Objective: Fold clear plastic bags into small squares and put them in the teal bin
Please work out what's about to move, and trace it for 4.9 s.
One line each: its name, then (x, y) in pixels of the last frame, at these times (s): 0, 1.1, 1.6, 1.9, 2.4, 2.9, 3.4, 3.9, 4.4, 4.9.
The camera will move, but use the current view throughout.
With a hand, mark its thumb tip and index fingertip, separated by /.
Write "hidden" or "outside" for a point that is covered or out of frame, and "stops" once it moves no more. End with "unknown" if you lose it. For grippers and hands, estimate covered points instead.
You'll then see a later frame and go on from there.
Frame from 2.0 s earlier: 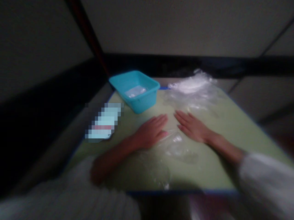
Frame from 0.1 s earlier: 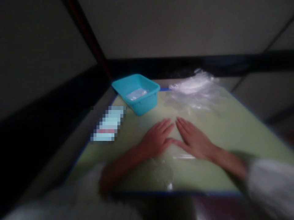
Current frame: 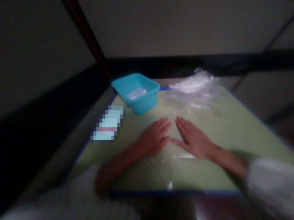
clear plastic bag: (167, 145) (165, 145) (166, 146) (166, 146) (166, 146) (164, 145) (164, 145) (161, 140) (161, 138) (163, 138)
left hand: (170, 138)/(172, 125) (159, 132)/(157, 121) (172, 154)/(169, 132) (164, 148)/(160, 126) (155, 146)/(152, 123) (154, 133)/(153, 139) (155, 143)/(153, 149) (152, 144)/(146, 150) (146, 151)/(150, 145) (146, 148)/(151, 144)
right hand: (173, 144)/(175, 123) (166, 166)/(166, 131) (168, 172)/(168, 135) (169, 174)/(169, 135) (171, 178)/(168, 138) (183, 193)/(176, 179) (185, 178)/(184, 186) (182, 159)/(181, 160) (177, 145)/(175, 135) (180, 136)/(178, 129)

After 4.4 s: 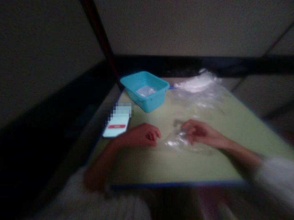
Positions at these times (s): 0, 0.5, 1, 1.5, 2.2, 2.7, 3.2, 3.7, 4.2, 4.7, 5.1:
clear plastic bag: (171, 134) (172, 134) (171, 135) (170, 137) (171, 140) (174, 139) (175, 141) stops
left hand: (157, 147)/(160, 141) (156, 144)/(160, 140) (183, 170)/(183, 145) (165, 165)/(165, 142) (163, 152)/(164, 131) (176, 145)/(175, 126) (175, 146)/(177, 129) (166, 143)/(166, 122) (169, 144)/(171, 127) (168, 143)/(170, 127) unknown
right hand: (188, 140)/(184, 131) (189, 133)/(186, 126) (182, 154)/(174, 129) (181, 160)/(174, 131) (181, 164)/(173, 135) (182, 159)/(174, 130) (184, 133)/(179, 117) (188, 123)/(184, 114) (188, 121)/(184, 116) (192, 119)/(184, 115) (185, 123)/(181, 118)

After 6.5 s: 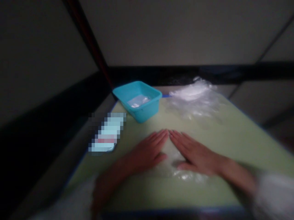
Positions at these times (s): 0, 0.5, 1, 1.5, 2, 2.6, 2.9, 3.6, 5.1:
clear plastic bag: (170, 156) (169, 156) (169, 157) (169, 163) (170, 165) (168, 168) (170, 168) (168, 165) (172, 166)
left hand: (168, 157)/(170, 136) (155, 152)/(156, 133) (156, 149)/(163, 145) (165, 158)/(171, 156) (167, 164)/(172, 162) (173, 173)/(177, 169) (171, 168)/(178, 161) (154, 133)/(159, 127) (169, 162)/(170, 137)
right hand: (176, 170)/(170, 136) (177, 171)/(170, 138) (184, 141)/(175, 133) (183, 140)/(174, 132) (187, 137)/(179, 131) (177, 146)/(167, 131) (180, 141)/(170, 129) (193, 129)/(184, 122) (177, 163)/(169, 136)

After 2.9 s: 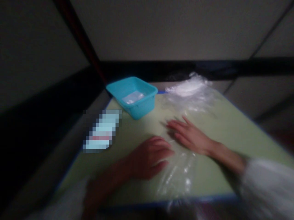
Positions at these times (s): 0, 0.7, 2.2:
left hand: (167, 163)/(174, 156) (150, 130)/(155, 123) (165, 157)/(166, 133)
right hand: (175, 136)/(166, 125) (188, 124)/(180, 118) (173, 157)/(165, 132)

